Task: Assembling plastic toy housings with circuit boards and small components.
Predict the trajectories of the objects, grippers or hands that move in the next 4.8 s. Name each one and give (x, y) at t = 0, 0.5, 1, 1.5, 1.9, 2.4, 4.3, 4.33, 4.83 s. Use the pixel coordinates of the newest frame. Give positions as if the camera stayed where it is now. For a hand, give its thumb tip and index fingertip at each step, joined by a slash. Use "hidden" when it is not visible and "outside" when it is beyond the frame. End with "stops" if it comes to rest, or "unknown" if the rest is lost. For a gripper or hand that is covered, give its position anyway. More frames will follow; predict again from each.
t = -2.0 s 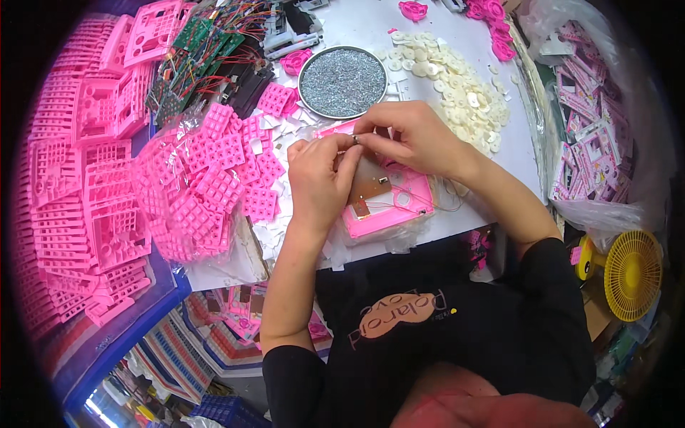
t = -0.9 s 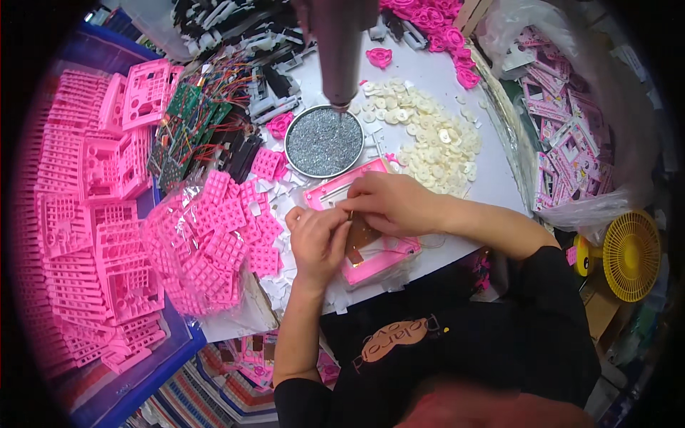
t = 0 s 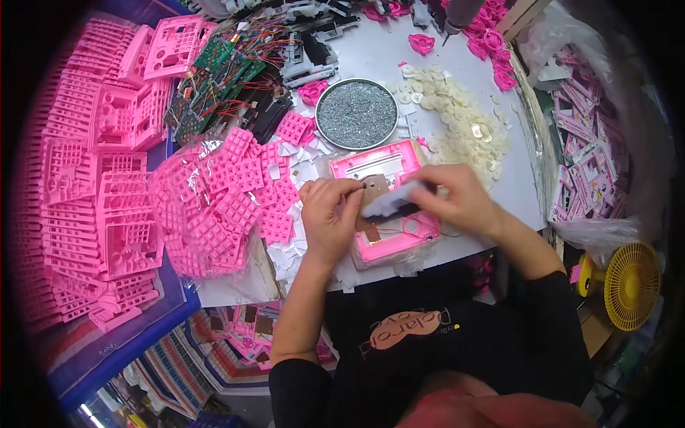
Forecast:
grey and black plastic mechanism: (394, 201) (380, 205) (381, 202) (374, 206) stops
right hand: (416, 197)/(410, 185) (402, 208)/(391, 180) (394, 217)/(380, 183) (392, 216)/(370, 190) (391, 215)/(369, 195) (389, 216)/(375, 198) (392, 221)/(389, 207) (393, 222)/(389, 207) (393, 219)/(382, 198)

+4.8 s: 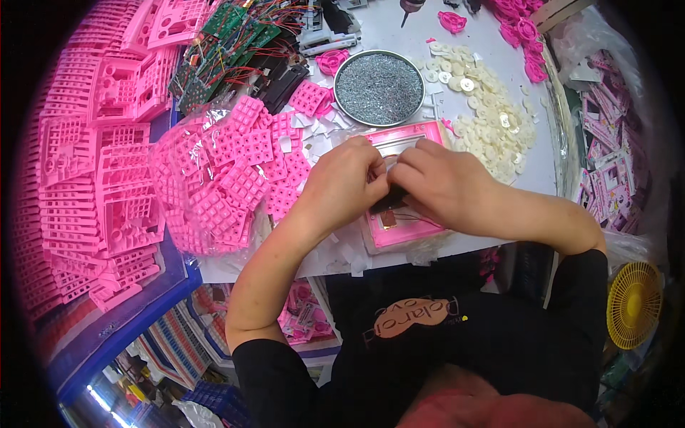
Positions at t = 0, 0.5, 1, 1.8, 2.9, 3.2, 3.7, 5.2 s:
electric screwdriver: (411, 5) (411, 5) (411, 5) (411, 5) (411, 5) (411, 5) (390, 8) (524, 170)
left hand: (380, 178)/(372, 173) (376, 116)/(367, 111) (373, 181)/(372, 173) (380, 178)/(376, 175) (382, 176)/(373, 176) (381, 176)/(372, 170) (368, 105)/(361, 104) (386, 205)/(372, 180)
right hand: (412, 203)/(402, 180) (529, 46)/(540, 8) (407, 195)/(394, 167) (407, 194)/(397, 168) (423, 209)/(404, 183) (421, 204)/(398, 172) outside (397, 194)/(406, 155)

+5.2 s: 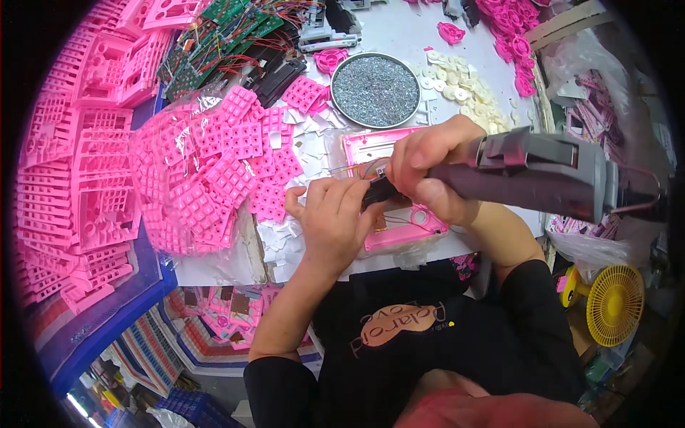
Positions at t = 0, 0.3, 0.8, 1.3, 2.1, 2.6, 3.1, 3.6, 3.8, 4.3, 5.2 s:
grey and black plastic mechanism: (384, 188) (384, 190) (385, 193) (388, 192) (387, 197) (388, 159) (383, 144) (386, 144) (386, 144) (386, 144) (398, 139)
electric screwdriver: (524, 177) (519, 180) (511, 171) (524, 166) (510, 194) outside outside outside (525, 107) (490, 26) (561, 138)
left hand: (376, 208)/(365, 182) (378, 208)/(366, 183) (380, 211)/(369, 188) (382, 209)/(373, 188) (382, 214)/(375, 190) (366, 192)/(339, 157) (380, 192)/(370, 150) (363, 99)/(354, 99) (368, 93)/(359, 95) (369, 97)/(361, 97) (409, 164)/(406, 152)
right hand: (403, 194)/(416, 154) (403, 192)/(411, 164) (399, 203)/(393, 168) (404, 194)/(405, 157) (402, 214)/(398, 178) (412, 163)/(404, 143) (409, 154)/(408, 135) (434, 133)/(431, 119) (520, 53)/(428, 15) (434, 42)/(425, 12) (489, 148)/(491, 113)

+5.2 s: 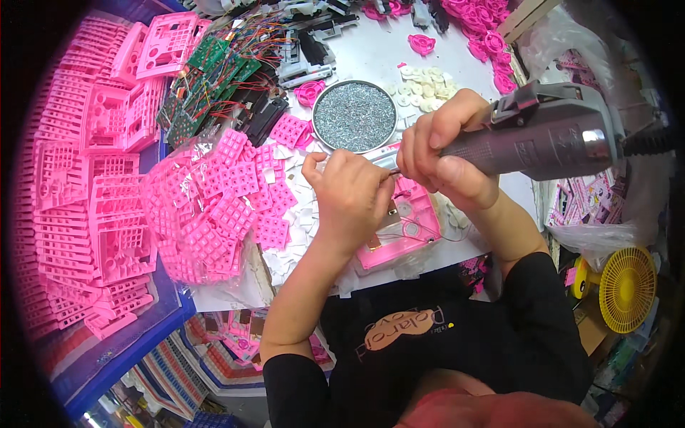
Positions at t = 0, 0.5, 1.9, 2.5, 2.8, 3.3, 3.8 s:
electric screwdriver: (519, 139) (445, 113) hidden hidden hidden hidden hidden
empty pink toy housing panel: hidden hidden hidden (96, 306) (135, 281) (350, 179) (367, 179)
printed cartoon faceplate card: hidden hidden hidden hidden hidden (561, 123) (355, 192)
left hand: (391, 184)/(386, 174) (384, 175)/(376, 166) (350, 265)/(348, 219) (78, 280)/(75, 281) (93, 316)/(74, 323) (309, 196)/(291, 161) (327, 203)/(337, 190)
right hand: (439, 166)/(441, 131) (379, 143)/(391, 130) (410, 191)/(409, 183) (402, 195)/(403, 188) (435, 192)/(437, 171) (577, 106)/(578, 94) (389, 255)/(385, 199)

